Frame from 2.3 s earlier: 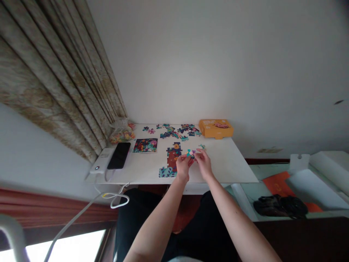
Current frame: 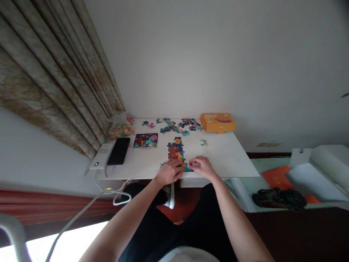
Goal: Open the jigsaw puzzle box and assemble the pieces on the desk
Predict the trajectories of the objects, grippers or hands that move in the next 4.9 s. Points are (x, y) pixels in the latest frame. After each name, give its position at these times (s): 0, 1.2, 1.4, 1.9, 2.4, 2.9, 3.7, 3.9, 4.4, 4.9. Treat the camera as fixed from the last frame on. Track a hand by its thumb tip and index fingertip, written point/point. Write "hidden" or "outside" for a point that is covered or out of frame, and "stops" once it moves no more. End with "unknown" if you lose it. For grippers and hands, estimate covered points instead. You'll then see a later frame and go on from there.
light teal puzzle piece: hidden hidden hidden hidden hidden (197, 130) (198, 151) (198, 151) (197, 152) (194, 152)
left hand: (182, 171)/(186, 169) (174, 149)/(174, 145) (168, 147)/(169, 145) (169, 148)/(169, 146) (169, 149)/(169, 146) (169, 149)/(169, 146) (171, 150)/(175, 149) (183, 163)/(185, 161) (185, 168)/(186, 161) (184, 167)/(186, 161)
right hand: (188, 165)/(189, 165) (202, 147)/(201, 142) (201, 146)/(201, 142) (197, 130)/(196, 123) (191, 130)/(193, 125) (195, 132)/(196, 131) (198, 153)/(199, 150) (198, 152)/(199, 150) (197, 153)/(198, 150) (200, 149)/(198, 147)

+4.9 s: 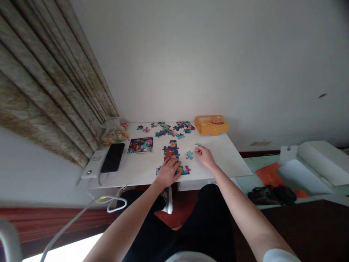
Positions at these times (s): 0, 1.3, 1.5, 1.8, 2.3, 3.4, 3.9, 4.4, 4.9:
turquoise puzzle piece: (181, 136) (181, 136) (181, 136) (181, 136) (180, 135) (190, 154) (196, 149) (200, 151) (207, 146)
left hand: (180, 171)/(181, 164) (184, 157)/(187, 152) (182, 155)/(182, 150) (166, 155)/(167, 152) (167, 155)/(167, 153) (166, 156)/(167, 154) (164, 155)/(167, 154) (179, 158)/(183, 154) (201, 156)/(203, 150)
right hand: (195, 151)/(194, 150) (200, 149)/(199, 145) (202, 149)/(199, 145) (198, 146)/(198, 144) (179, 138)/(180, 132) (191, 155)/(193, 152) (195, 149)/(197, 148) (202, 151)/(203, 149) (208, 145)/(210, 143)

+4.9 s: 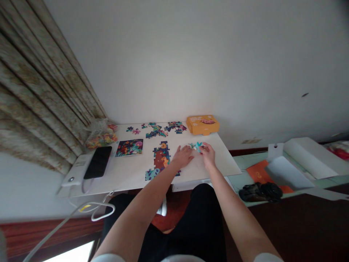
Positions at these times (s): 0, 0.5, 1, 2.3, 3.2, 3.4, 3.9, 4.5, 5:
white and green puzzle piece: (192, 147) (193, 158) (194, 157) (185, 167) (194, 158) hidden hidden hidden hidden
left hand: (192, 156)/(194, 151) (202, 175)/(198, 164) (202, 177)/(198, 165) (171, 174)/(172, 165) (171, 174)/(172, 165) (164, 169)/(165, 162) (153, 162)/(154, 161) (155, 164)/(155, 160) (156, 164)/(155, 160)
right hand: (199, 145)/(201, 143) (194, 151)/(195, 148) (193, 145)/(195, 145) (186, 171)/(185, 166) (191, 157)/(190, 157) (184, 153)/(184, 153) (164, 137)/(164, 134) (149, 129)/(147, 127) (145, 132)/(143, 126)

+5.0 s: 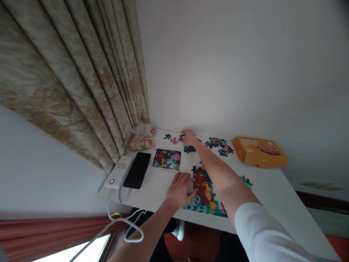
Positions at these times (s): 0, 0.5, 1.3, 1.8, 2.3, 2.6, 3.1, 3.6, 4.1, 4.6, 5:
white and green puzzle piece: hidden hidden (254, 202) (254, 202) (254, 202) (254, 202) (251, 201) (243, 214) (241, 212) (249, 216) (249, 216)
purple and teal puzzle piece: (182, 137) (216, 149) (232, 206) (233, 210) (232, 211) (233, 211) hidden hidden hidden (240, 213) (240, 213)
left hand: (196, 190)/(194, 183) (194, 187)/(194, 182) (218, 217)/(222, 207) (218, 217)/(222, 207) (217, 216)/(222, 206) (221, 218)/(227, 209) (232, 229)/(237, 215) (232, 229)/(236, 215) (232, 230)/(237, 215) (224, 192)/(228, 186) (224, 185)/(226, 176)
right hand: (182, 141)/(181, 134) (209, 149)/(210, 145) (232, 204)/(227, 197) (229, 210)/(227, 202) (228, 212)/(223, 202) (228, 211)/(223, 201) (248, 204)/(247, 193) (245, 217)/(243, 208) (242, 214)/(235, 207) (252, 205)/(246, 201) (239, 212)/(241, 204)

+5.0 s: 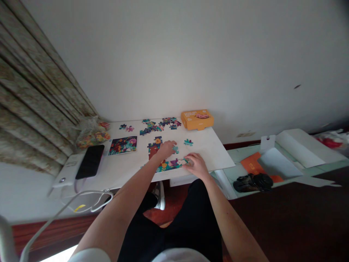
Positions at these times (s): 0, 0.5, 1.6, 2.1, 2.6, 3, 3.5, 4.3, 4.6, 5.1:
turquoise puzzle piece: (188, 143) (188, 143) (188, 143) (188, 143) (188, 143) (188, 143) (189, 143) (184, 153) stops
left hand: (174, 151)/(175, 145) (175, 155)/(174, 149) (175, 153)/(178, 150) (175, 155)/(177, 152) (175, 156)/(177, 152) (178, 168)/(179, 162) stops
right hand: (183, 164)/(184, 159) (183, 165)/(184, 158) (183, 165)/(183, 161) (183, 165)/(183, 161) (183, 165)/(183, 161) (183, 163)/(183, 157) (188, 146)/(188, 137) (182, 152)/(182, 150) (182, 153)/(181, 152) (181, 160)/(178, 159)

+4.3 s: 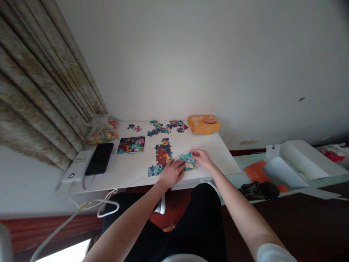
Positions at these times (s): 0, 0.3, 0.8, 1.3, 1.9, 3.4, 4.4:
dark blue and green puzzle piece: (154, 122) (154, 122) (154, 122) (154, 122) (153, 123) (175, 154) (187, 159)
left hand: (184, 171)/(187, 167) (184, 171)/(187, 166) (183, 171)/(187, 167) (183, 169)/(186, 166) (151, 129)/(153, 124) (173, 158)/(174, 153) (178, 167)/(179, 164)
right hand: (190, 156)/(189, 153) (189, 156)/(188, 155) (188, 163)/(185, 162) (197, 148)/(195, 147) (194, 147)/(195, 145) (196, 147)/(195, 147) (190, 162)/(191, 159)

